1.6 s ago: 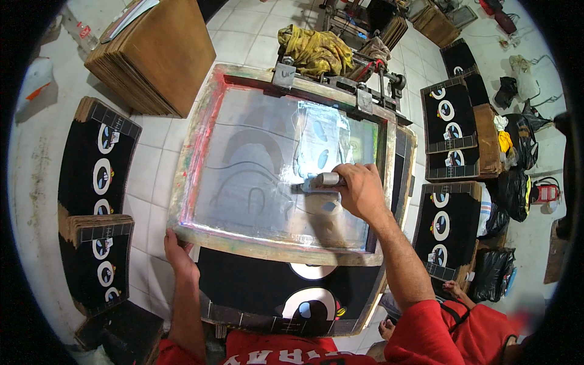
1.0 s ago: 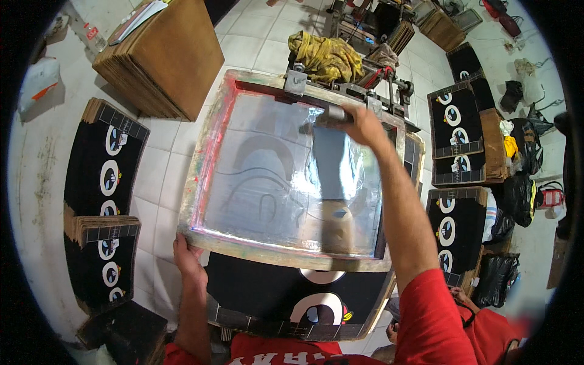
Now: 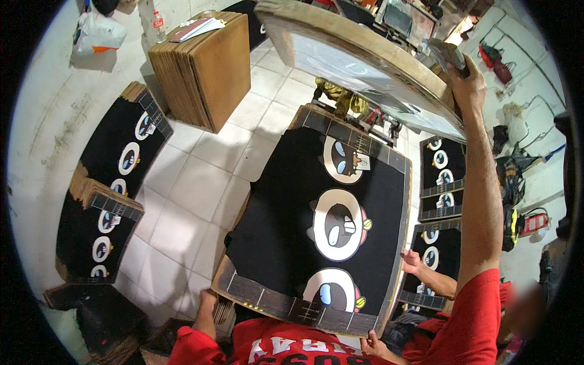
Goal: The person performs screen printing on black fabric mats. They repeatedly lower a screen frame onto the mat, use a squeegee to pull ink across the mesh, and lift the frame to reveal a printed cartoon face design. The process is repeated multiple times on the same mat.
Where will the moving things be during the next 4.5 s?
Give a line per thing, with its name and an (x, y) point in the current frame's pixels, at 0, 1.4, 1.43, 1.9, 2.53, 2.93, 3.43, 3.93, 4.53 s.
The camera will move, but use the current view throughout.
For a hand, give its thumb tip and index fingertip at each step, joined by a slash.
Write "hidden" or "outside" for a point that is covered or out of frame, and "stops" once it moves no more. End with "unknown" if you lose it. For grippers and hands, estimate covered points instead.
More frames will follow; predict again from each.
wooden screen printing frame: (365, 71) (379, 68) (377, 67) (362, 65) (364, 65) (368, 68) (368, 75) (366, 68) (358, 131)
squeegee: (447, 58) (456, 53) (455, 54) (448, 52) (451, 56) hidden hidden hidden (416, 126)
board with black printed fabric: hidden (191, 213) (183, 214) (105, 187) (304, 219) (318, 221) (317, 221) (317, 220) (319, 225)
left hand: (207, 283)/(211, 282) (155, 233)/(155, 237) (140, 225)/(140, 228) (29, 251)/(36, 257) (215, 260)/(207, 256) (233, 268)/(216, 260) (230, 265)/(211, 251) (230, 263)/(212, 250) (206, 124)/(220, 116)
right hand: (449, 65)/(458, 53) (461, 61)/(468, 49) (460, 60)/(468, 49) (453, 58)/(461, 46) (453, 64)/(461, 56) (455, 59)/(460, 47) (455, 47)/(457, 36) (450, 54)/(457, 46) (421, 149)/(426, 130)

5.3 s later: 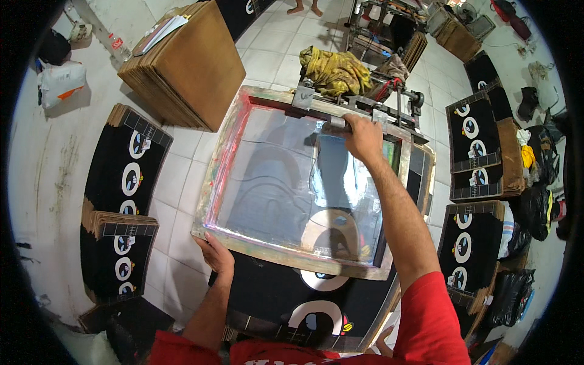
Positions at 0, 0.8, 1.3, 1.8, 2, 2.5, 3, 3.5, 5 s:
wooden screen printing frame: (303, 182) (303, 182) (304, 180) (303, 181) (304, 181) (301, 179) (301, 179) (301, 180) (369, 26)
squeegee: (336, 126) (327, 176) (330, 177) (338, 129) (329, 177) (328, 204) (333, 186) (340, 137) (488, 1)
left hand: (206, 233)/(189, 231) (208, 233)/(192, 234) (209, 233)/(193, 234) (208, 233)/(191, 233) (210, 233)/(194, 233) (209, 234)/(193, 230) (208, 240)/(191, 234) (209, 239)/(190, 232) (236, 314)/(230, 306)
right hand: (352, 136)/(345, 121) (352, 171)/(339, 163) (353, 178)/(345, 168) (349, 136)/(348, 126) (351, 178)/(346, 169) (349, 210)/(343, 198) (351, 190)/(346, 174) (353, 147)/(350, 131) unknown

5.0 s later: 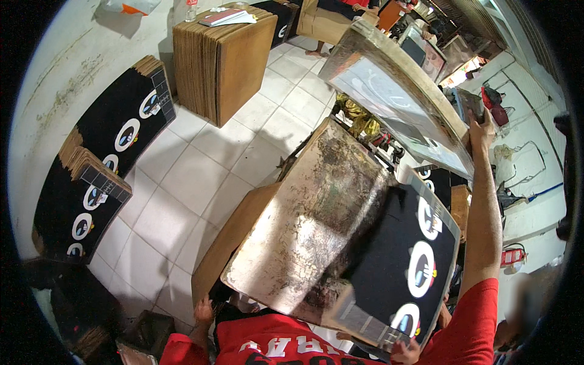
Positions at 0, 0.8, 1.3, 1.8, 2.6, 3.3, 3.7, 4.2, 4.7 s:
wooden screen printing frame: (401, 100) (396, 102) (396, 101) (396, 105) (402, 99) (376, 105) (397, 107) (403, 121) (395, 112)
board with black printed fabric: hidden (213, 208) (119, 153) (260, 216) (319, 231) stops
left hand: (211, 302)/(204, 292) (162, 216)/(160, 219) unknown
right hand: (469, 110)/(482, 106) (465, 111)/(475, 103) (463, 108)/(473, 96) (462, 111)/(472, 101) (469, 111)/(475, 101) (472, 101)/(476, 91) (469, 114)/(472, 105) (469, 115)/(473, 108) (468, 105)/(471, 96)

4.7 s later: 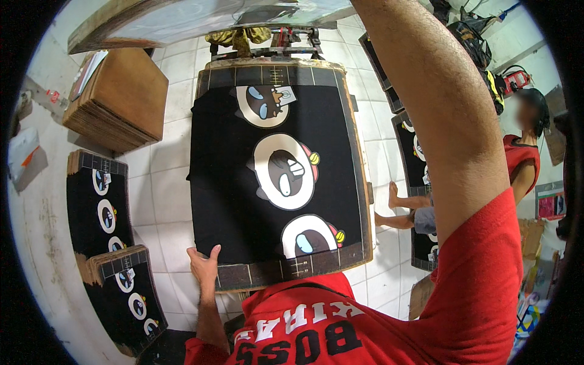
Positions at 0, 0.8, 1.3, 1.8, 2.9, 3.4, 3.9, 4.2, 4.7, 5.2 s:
wooden screen printing frame: (214, 18) (214, 5) (234, 110) (242, 131) (240, 129) (239, 127) (239, 126) (238, 130) (229, 122) (214, 42)
squeegee: hidden hidden (282, 112) (253, 81) (253, 95) (265, 127) (261, 102) (250, 70) (284, 143) outside
left hand: (218, 247)/(196, 249) (219, 242)/(198, 244) (127, 183)/(146, 172) (178, 206)/(168, 214) (179, 205)/(167, 213) (179, 206)/(166, 211) (180, 209)/(166, 213) (180, 209)/(165, 213) (171, 206)/(158, 205) (177, 226)/(179, 228)
right hand: outside outside (304, 124)/(293, 99) (268, 82)/(259, 75) (270, 90)/(262, 84) (284, 120)/(275, 113) (273, 102)/(269, 90) (260, 73)/(257, 61) (305, 157)/(293, 134) outside

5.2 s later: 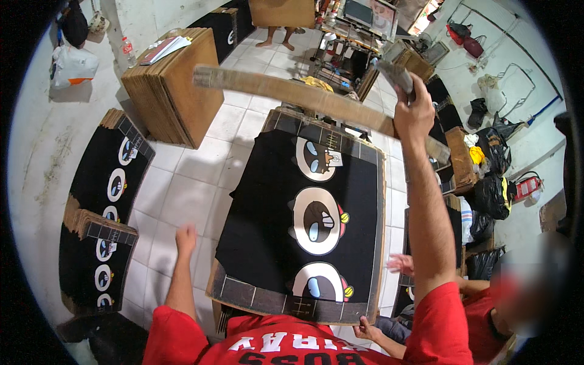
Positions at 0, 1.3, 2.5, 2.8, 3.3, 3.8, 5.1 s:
wooden screen printing frame: (315, 99) (326, 67) (369, 104) (357, 104) (332, 85) (294, 172) (287, 173)
squeegee: (396, 77) (406, 34) hidden hidden hidden (365, 155) (307, 141)
board with black printed fabric: hidden (113, 188) (307, 218) stops
left hand: (192, 230)/(192, 233) (30, 250)/(33, 249) (227, 269)/(213, 263) (226, 267)/(210, 258) (225, 248)/(197, 236) (192, 191)/(203, 191) (210, 212)/(195, 211)
right hand: (400, 88)/(409, 74) (406, 40)/(419, 29) (407, 37)/(409, 26) (406, 29)/(414, 22) (410, 67)/(416, 54) (361, 162)/(368, 158) (319, 144)/(316, 136)

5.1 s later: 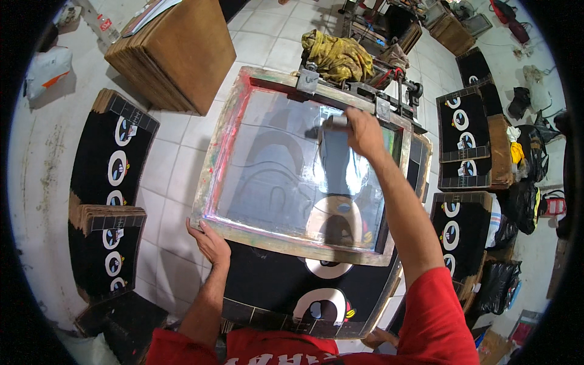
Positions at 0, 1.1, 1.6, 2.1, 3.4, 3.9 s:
wooden screen printing frame: (303, 166) (305, 166) (304, 166) (301, 169) (388, 24) (375, 17)
squeegee: (332, 125) (336, 186) (344, 177) (341, 102) (524, 32) (501, 12)
left hand: (202, 221)/(186, 217) (203, 220)/(189, 216) (193, 219)/(192, 213) (191, 221)/(192, 216) (236, 306)/(235, 309) (220, 300)/(217, 298)
right hand: (349, 130)/(345, 118) (359, 193)/(352, 184) (361, 182)/(357, 170) (350, 111)/(352, 96) unknown

